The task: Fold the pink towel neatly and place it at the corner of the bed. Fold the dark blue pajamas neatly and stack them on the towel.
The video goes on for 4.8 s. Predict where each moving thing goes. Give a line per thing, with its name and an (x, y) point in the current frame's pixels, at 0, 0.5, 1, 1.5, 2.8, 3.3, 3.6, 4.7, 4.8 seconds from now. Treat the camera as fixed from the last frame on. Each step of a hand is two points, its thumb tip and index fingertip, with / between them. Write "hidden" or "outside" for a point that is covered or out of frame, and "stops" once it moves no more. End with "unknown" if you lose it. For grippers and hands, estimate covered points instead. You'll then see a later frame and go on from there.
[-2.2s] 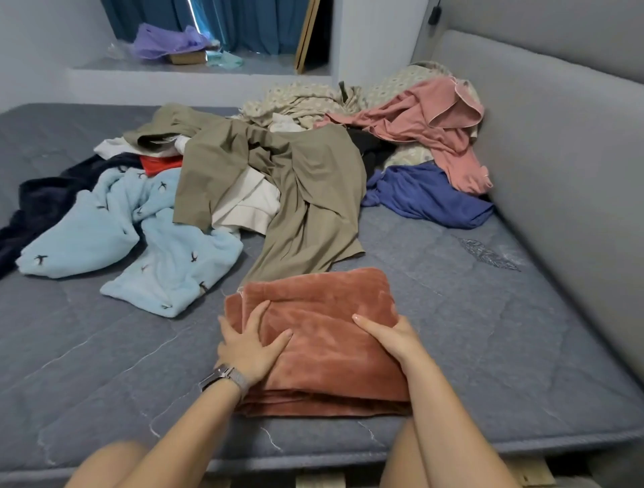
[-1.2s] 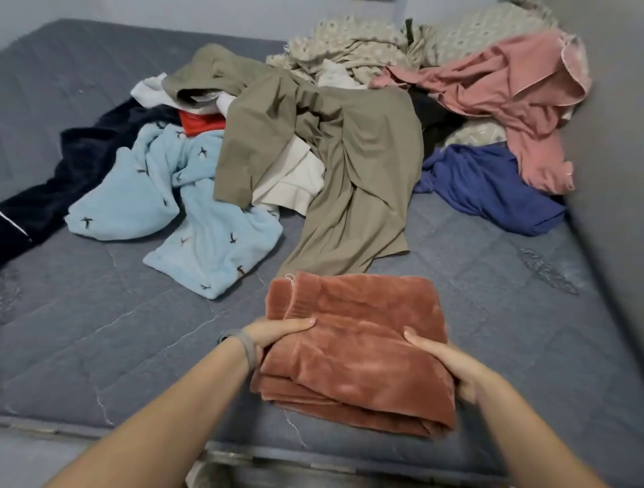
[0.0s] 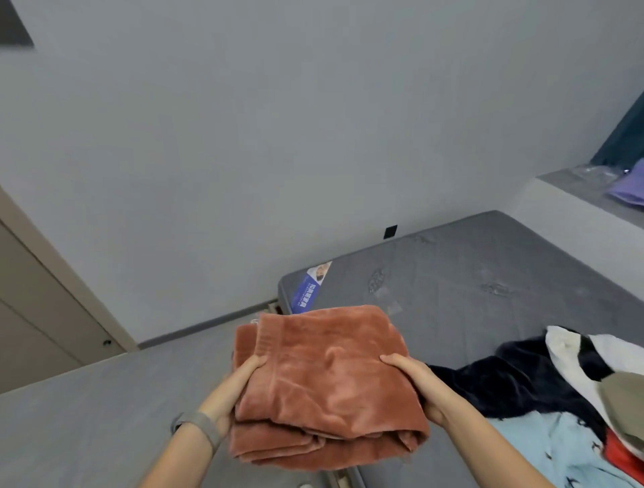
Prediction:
folded pink fleece towel: (327, 385) (323, 226) (322, 225) (322, 228) (397, 286) (397, 286) hidden hidden hidden
dark blue pajama top: (518, 380) (518, 380) (518, 380) (518, 380) (499, 382) (563, 398) outside outside outside
left hand: (273, 352)/(276, 357) (296, 281)/(299, 285) (310, 258)/(308, 267) (321, 269)/(315, 251) (409, 385)/(412, 382) (582, 370)/(591, 377) outside outside outside
right hand: (377, 356)/(373, 358) (359, 271)/(366, 282) (347, 260)/(353, 260) (337, 260)/(351, 250) (431, 400)/(430, 402) (555, 421)/(551, 403) outside unknown

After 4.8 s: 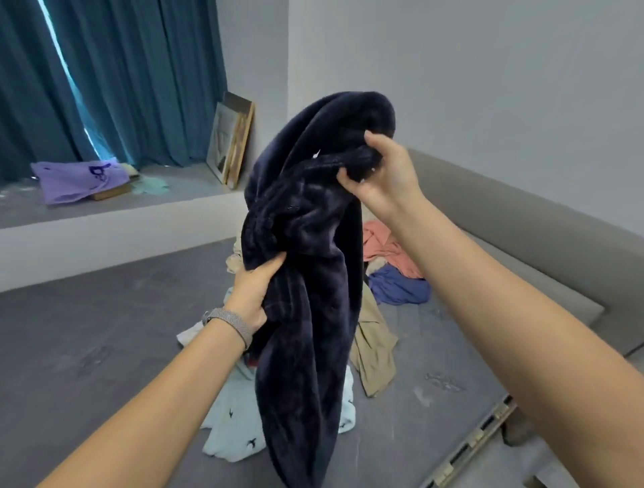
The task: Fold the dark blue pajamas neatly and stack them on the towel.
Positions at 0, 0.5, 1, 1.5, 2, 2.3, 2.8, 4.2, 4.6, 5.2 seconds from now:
dark blue pajama top: (310, 262) (488, 281) (476, 256) (534, 260) (549, 211) (535, 238) (466, 337) (622, 439) (619, 450) (615, 467)
left hand: (288, 249)/(284, 244) (451, 220)/(441, 231) (417, 230)/(420, 235) (480, 269)/(452, 240) (499, 194)/(487, 189) (473, 254)/(482, 251) (440, 378)/(427, 389) (533, 363)/(538, 374) unknown
right hand: (359, 137)/(358, 134) (483, 288)/(486, 287) (490, 241)/(476, 232) (483, 190)/(487, 191) (506, 216)/(495, 197) (483, 254)/(481, 254) (462, 404)/(436, 386) (526, 344)/(512, 356) unknown

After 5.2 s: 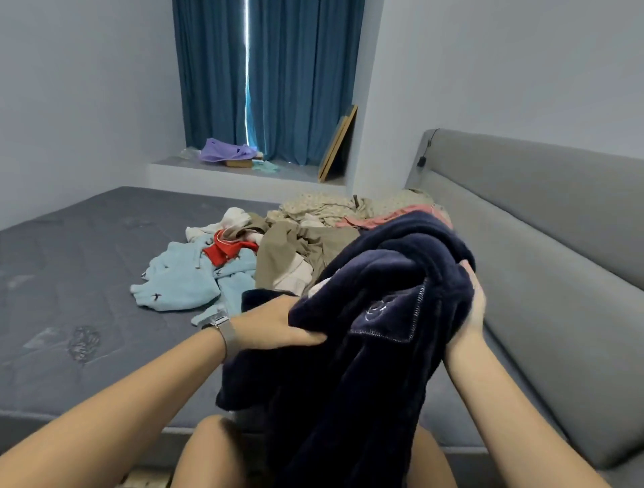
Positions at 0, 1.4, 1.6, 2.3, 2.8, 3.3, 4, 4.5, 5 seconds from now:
dark blue pajama top: (352, 352) (322, 336) (300, 316) (273, 317) (310, 342) (350, 299) (335, 324) (342, 336) (338, 344)
left hand: (327, 337)/(330, 323) (280, 209)/(291, 193) (219, 177)/(224, 161) (209, 156)/(201, 154) (273, 251)/(255, 251) (307, 198)/(309, 194) (316, 273)/(303, 265) (313, 301)/(305, 287) (296, 378)/(289, 359)
right hand: (442, 275)/(434, 272) (378, 359)/(384, 340) (457, 263)/(476, 274) (301, 300)/(297, 273) (445, 284)/(441, 269) (434, 250)/(441, 236) (377, 276)/(390, 277) (373, 307)/(380, 299) (386, 384)/(410, 367)

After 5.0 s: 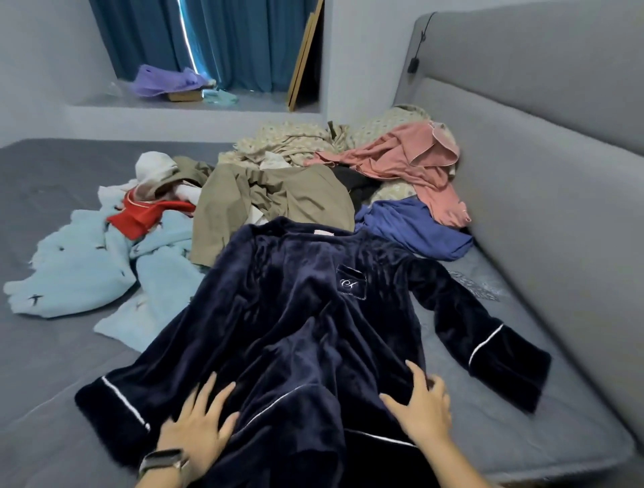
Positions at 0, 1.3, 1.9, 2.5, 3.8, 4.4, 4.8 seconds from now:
dark blue pajama top: (307, 342) (314, 380) (315, 396) (320, 376) (324, 373) (354, 327) (350, 337)
left hand: (242, 408)/(237, 374) outside/(258, 476) outside (308, 449)/(296, 397) (303, 362)/(308, 375) (413, 253)/(419, 277) (386, 268)/(373, 266)
right hand: (380, 394)/(412, 362) outside/(403, 448) outside (449, 378)/(454, 366) (413, 376)/(422, 359) (420, 334)/(417, 298) (375, 359)/(364, 333)

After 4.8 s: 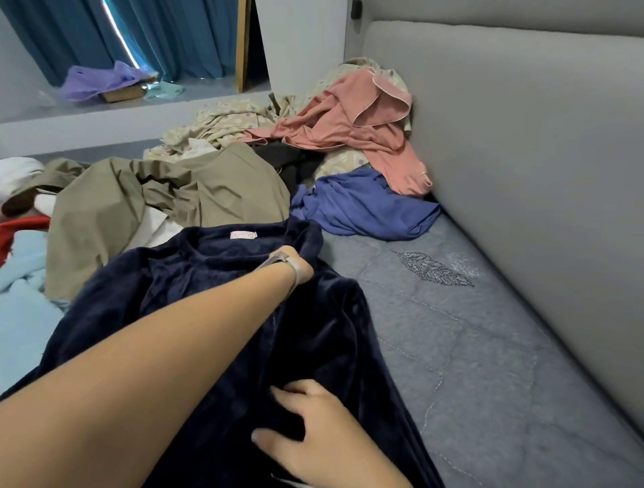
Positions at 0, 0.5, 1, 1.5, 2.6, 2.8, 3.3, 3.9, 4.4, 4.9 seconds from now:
dark blue pajama top: (241, 382) (250, 358) (255, 348) (201, 400) (180, 483) (188, 483) (217, 447) (242, 367) (237, 386) (195, 445)
left hand: (310, 266)/(295, 264) (308, 239)/(282, 249) (285, 248)/(268, 253) (276, 383)/(267, 372) outside outside (289, 347)/(272, 355) (287, 228)/(290, 229) (283, 288)/(281, 282) outside/(279, 476)
right hand: (247, 431)/(250, 380) (301, 420)/(324, 329) (301, 421)/(297, 360) (310, 396)/(318, 349) outside/(334, 462) outside/(341, 452) (323, 381)/(325, 377) (339, 279)/(338, 282) (332, 291)/(330, 292) (337, 447)/(329, 433)

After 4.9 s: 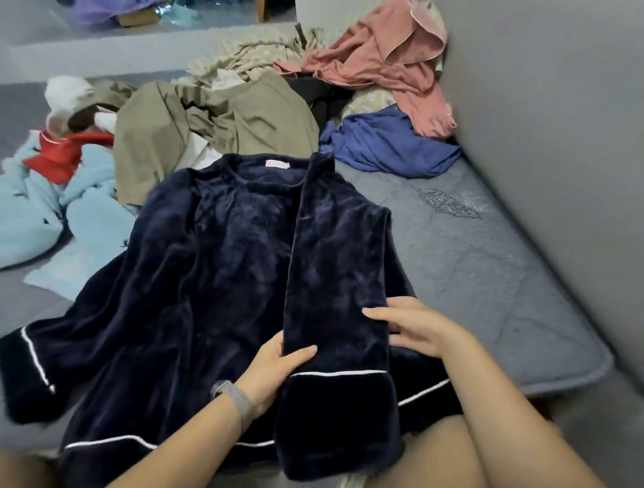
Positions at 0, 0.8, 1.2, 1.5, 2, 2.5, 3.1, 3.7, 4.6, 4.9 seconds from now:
dark blue pajama top: (257, 307) (255, 318) (244, 315) (238, 306) (213, 314) (249, 321) (253, 320) (253, 280) (267, 278) (262, 261)
left hand: (314, 348)/(316, 334) (272, 423)/(271, 418) (81, 384)/(1, 384) (41, 362)/(48, 363) (76, 409)/(96, 425) (130, 400)/(148, 373) (116, 348)/(131, 353) (154, 220)/(158, 218) (146, 222)/(137, 225) (187, 197)/(170, 184)
right hand: (362, 315)/(354, 309) (368, 430)/(358, 387) (284, 367)/(270, 336) (167, 354)/(161, 331) (69, 337)/(101, 350) (171, 410)/(189, 395) (184, 332)/(222, 303) (218, 174)/(224, 186) (227, 198)/(226, 204) (274, 148)/(277, 144)

